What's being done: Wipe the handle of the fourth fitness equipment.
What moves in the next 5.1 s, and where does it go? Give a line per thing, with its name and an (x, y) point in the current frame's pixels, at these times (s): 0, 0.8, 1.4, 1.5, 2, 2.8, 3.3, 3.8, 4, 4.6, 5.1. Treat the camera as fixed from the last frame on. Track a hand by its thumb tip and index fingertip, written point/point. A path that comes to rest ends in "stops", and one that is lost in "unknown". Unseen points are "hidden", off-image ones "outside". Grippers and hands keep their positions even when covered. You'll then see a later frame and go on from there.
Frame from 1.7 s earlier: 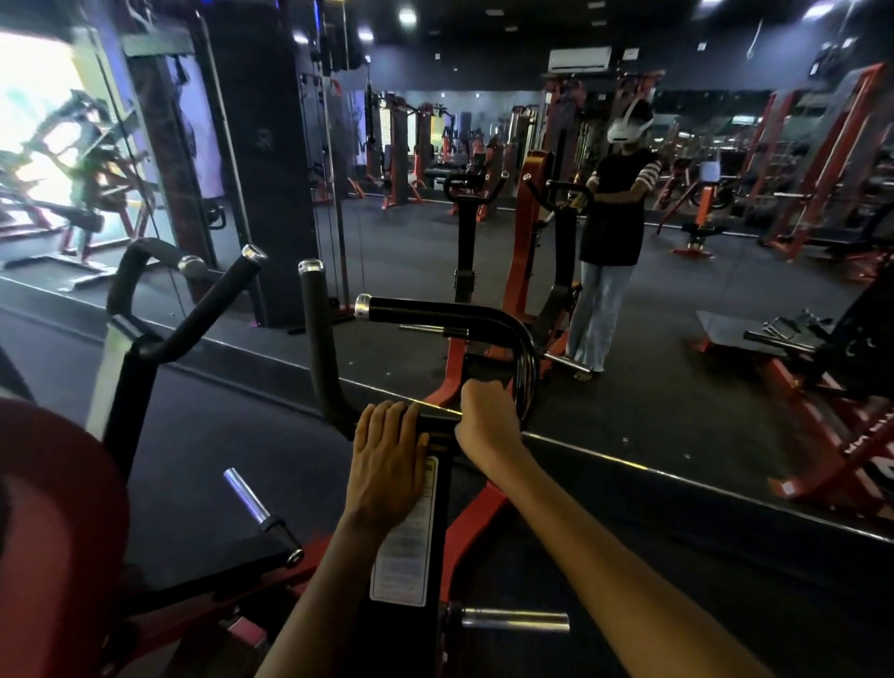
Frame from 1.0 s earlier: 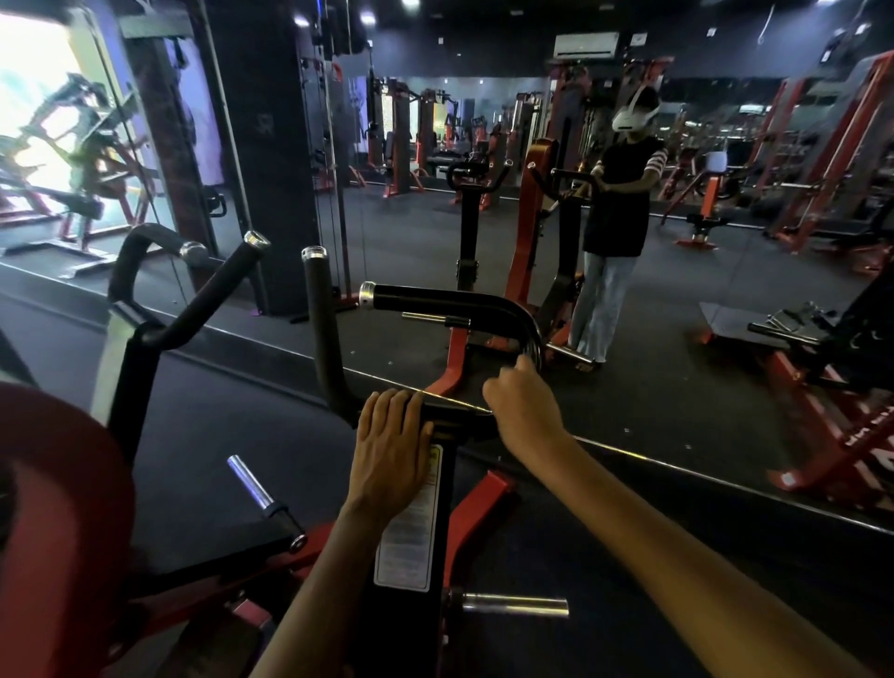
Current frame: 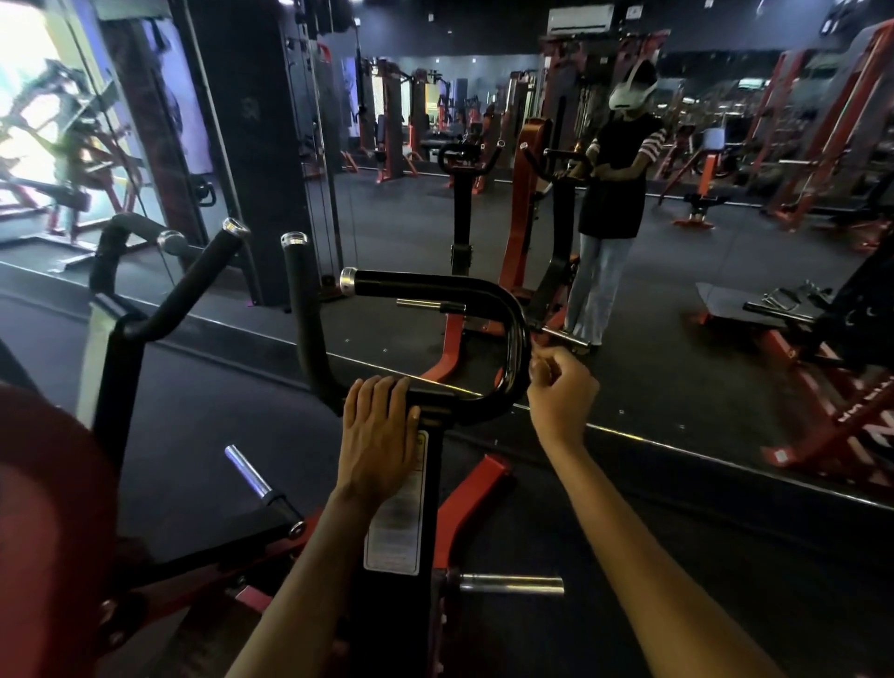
small crumpled white wipe: (538, 358) (531, 392) (496, 420) (491, 424) (461, 449) (370, 311) (369, 265) (373, 241) (380, 243) (373, 259) (333, 364)
left hand: (409, 407)/(402, 386) (408, 410)/(400, 387) (409, 410)/(402, 387) (409, 410)/(402, 387) (408, 411)/(402, 385) (413, 415)/(403, 380) (419, 391)/(402, 372) (429, 381)/(408, 373) (445, 370)/(411, 370) (412, 377)/(383, 382) (397, 403)/(362, 399)
right hand: (536, 361)/(532, 352) (528, 387)/(535, 385) (532, 375)/(521, 357) (527, 403)/(513, 381) (466, 457)/(462, 438) (388, 307)/(369, 307) (382, 256)/(369, 258) (381, 239)/(367, 232) (388, 242)/(376, 237) (379, 251)/(368, 252) (336, 357)/(315, 365)

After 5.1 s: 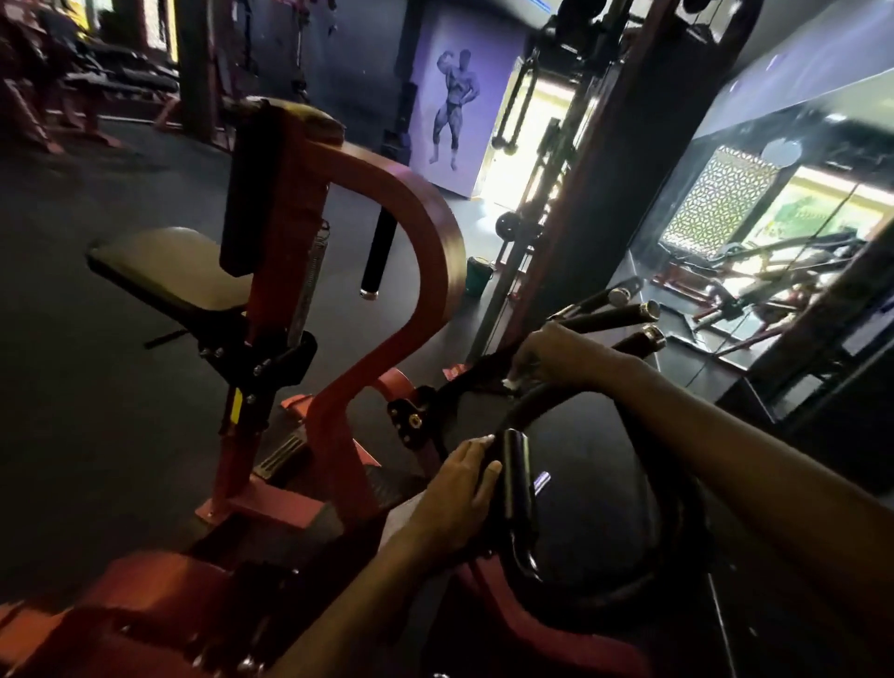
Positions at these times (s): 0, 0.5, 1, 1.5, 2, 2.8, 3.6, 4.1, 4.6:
small crumpled white wipe: (511, 383) (501, 416) (533, 393) hidden hidden hidden (531, 433) hidden hidden
left hand: (499, 457)/(499, 430) (494, 462)/(492, 428) (491, 463)/(494, 430) (487, 468)/(488, 432) (485, 471)/(487, 433) (480, 472)/(484, 435) (486, 473)/(490, 436) (487, 473)/(490, 436) (541, 422)/(530, 379)
right hand: (514, 378)/(506, 372) (513, 405)/(505, 410) (527, 387)/(529, 385) (500, 422)/(504, 419) (508, 390)/(512, 390) (533, 377)/(533, 373) (519, 407)/(520, 411) (530, 393)/(525, 389) (546, 368)/(543, 367)

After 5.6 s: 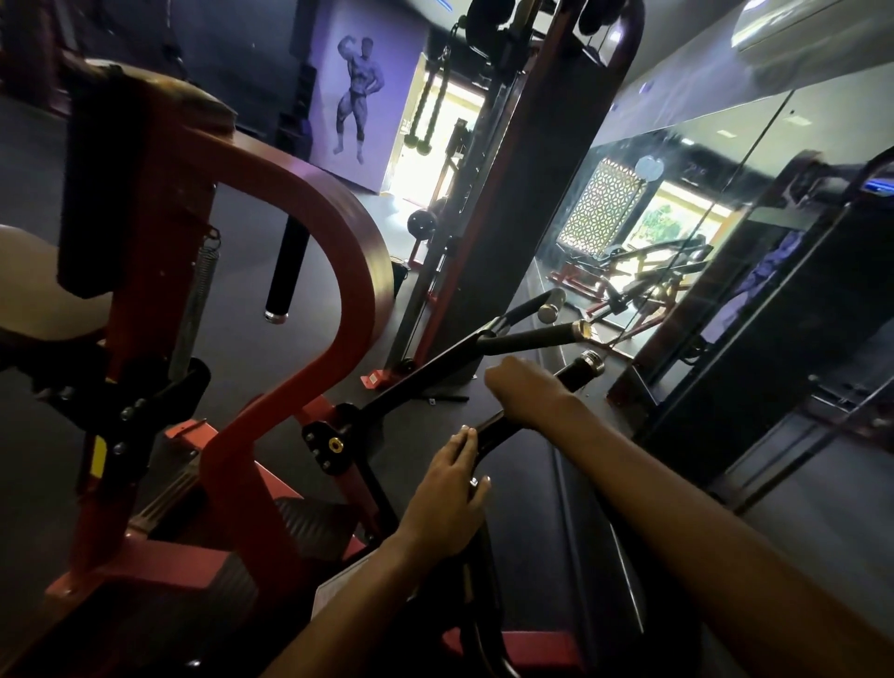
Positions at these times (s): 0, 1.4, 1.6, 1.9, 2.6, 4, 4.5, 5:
small crumpled white wipe: hidden hidden hidden hidden (556, 369) (515, 427) hidden hidden
left hand: (492, 470)/(470, 417) (486, 472)/(467, 420) (489, 474)/(469, 425) (485, 479)/(469, 428) (459, 432)/(487, 392) (470, 410)/(511, 381) (478, 418)/(512, 381) (479, 412)/(514, 386)
right hand: (501, 394)/(493, 384) (486, 392)/(478, 384) (495, 400)/(487, 388) (510, 399)/(502, 386) (535, 387)/(557, 363) (517, 429)/(525, 422) (575, 388)/(595, 372) (538, 417)/(548, 407)

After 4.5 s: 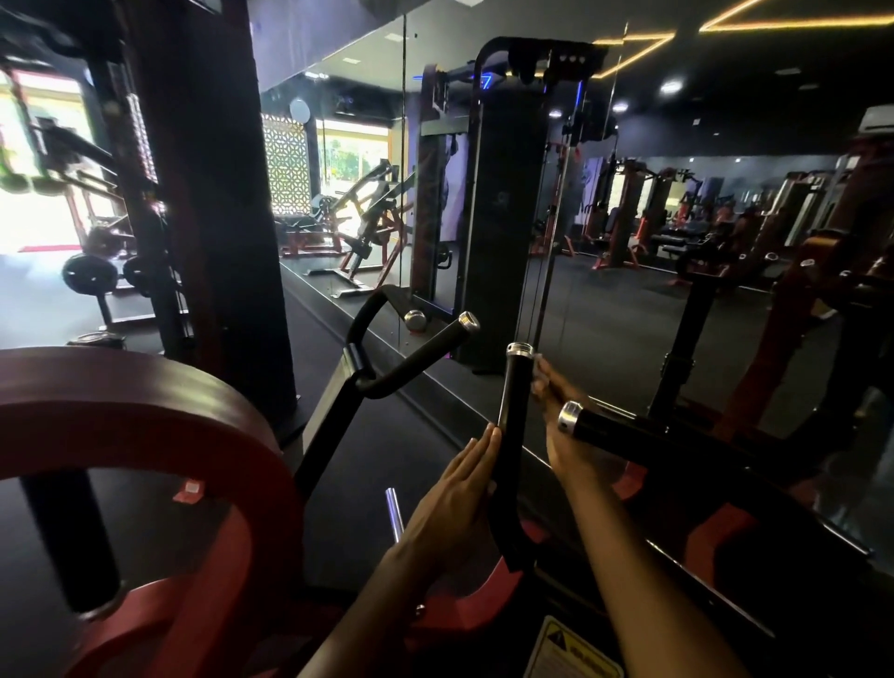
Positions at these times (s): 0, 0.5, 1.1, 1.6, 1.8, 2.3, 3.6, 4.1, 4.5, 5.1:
small crumpled white wipe: hidden hidden (536, 488) (555, 478) (577, 405) (566, 405) (568, 409) (555, 330) (512, 343) (524, 340)
left hand: (490, 483)/(494, 425) (499, 481)/(496, 426) (496, 481)/(509, 430) (495, 483)/(505, 452) (508, 475)/(511, 446) (519, 468)/(510, 415) (512, 455)/(505, 403) (518, 406)/(510, 359) (529, 391)/(521, 344) (528, 407)/(520, 356)
right hand: (533, 385)/(537, 361) (527, 434)/(526, 418) (535, 491)/(531, 486) (543, 461)/(537, 446) (587, 411)/(574, 403) (582, 413)/(566, 409) (568, 382)/(556, 405) (560, 328)/(548, 321) (530, 349)/(513, 342) (551, 347)/(522, 343)

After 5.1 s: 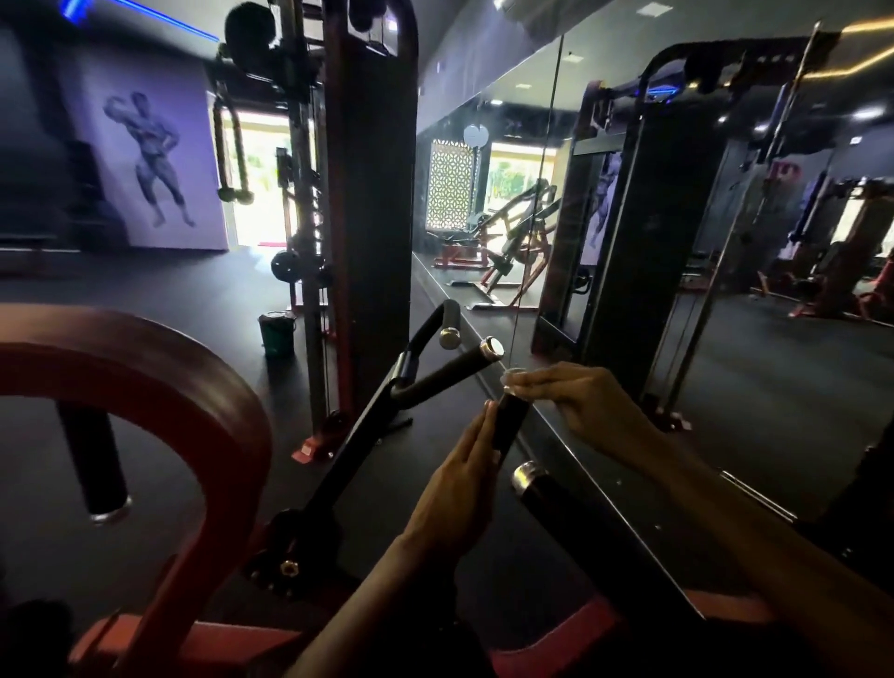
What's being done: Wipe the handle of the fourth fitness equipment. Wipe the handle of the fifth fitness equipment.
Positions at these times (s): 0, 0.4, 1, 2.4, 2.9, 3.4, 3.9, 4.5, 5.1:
small crumpled white wipe: (511, 377) (526, 383) hidden outside hidden hidden hidden hidden hidden
left hand: (497, 455)/(496, 394) (496, 454)/(493, 396) (495, 456)/(493, 398) outside unknown
right hand: (541, 392)/(511, 381) (518, 377)/(502, 377) (529, 379)/(515, 374) outside unknown

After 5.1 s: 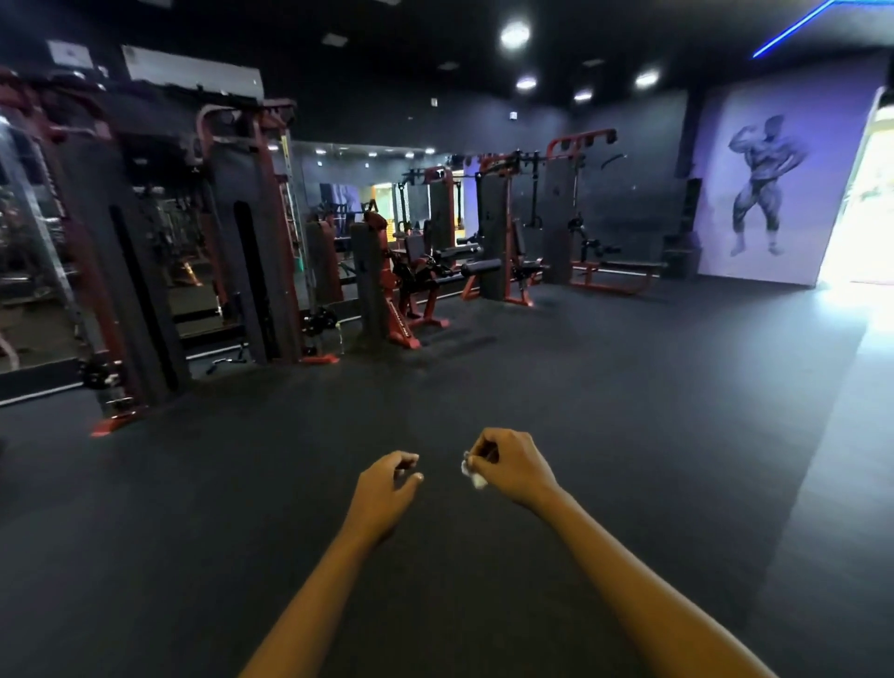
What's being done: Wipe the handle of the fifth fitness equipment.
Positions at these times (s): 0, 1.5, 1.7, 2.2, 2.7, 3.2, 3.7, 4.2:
small crumpled white wipe: (474, 474) (469, 287) (474, 278) (498, 264) (510, 256) (521, 245) (526, 243) (526, 238)
left hand: (421, 476)/(420, 457) (454, 287)/(453, 284) (458, 277)/(458, 274) (482, 265)/(482, 263) (497, 257)/(497, 255) (508, 249)/(508, 248) (518, 245)/(518, 244) (519, 241)/(518, 240)
right hand: (472, 460)/(475, 464) (469, 282)/(470, 282) (474, 273)/(475, 273) (497, 261)/(498, 262) (510, 253)/(511, 253) (521, 244)/(522, 244) (526, 240)/(527, 241) (526, 237)/(527, 238)

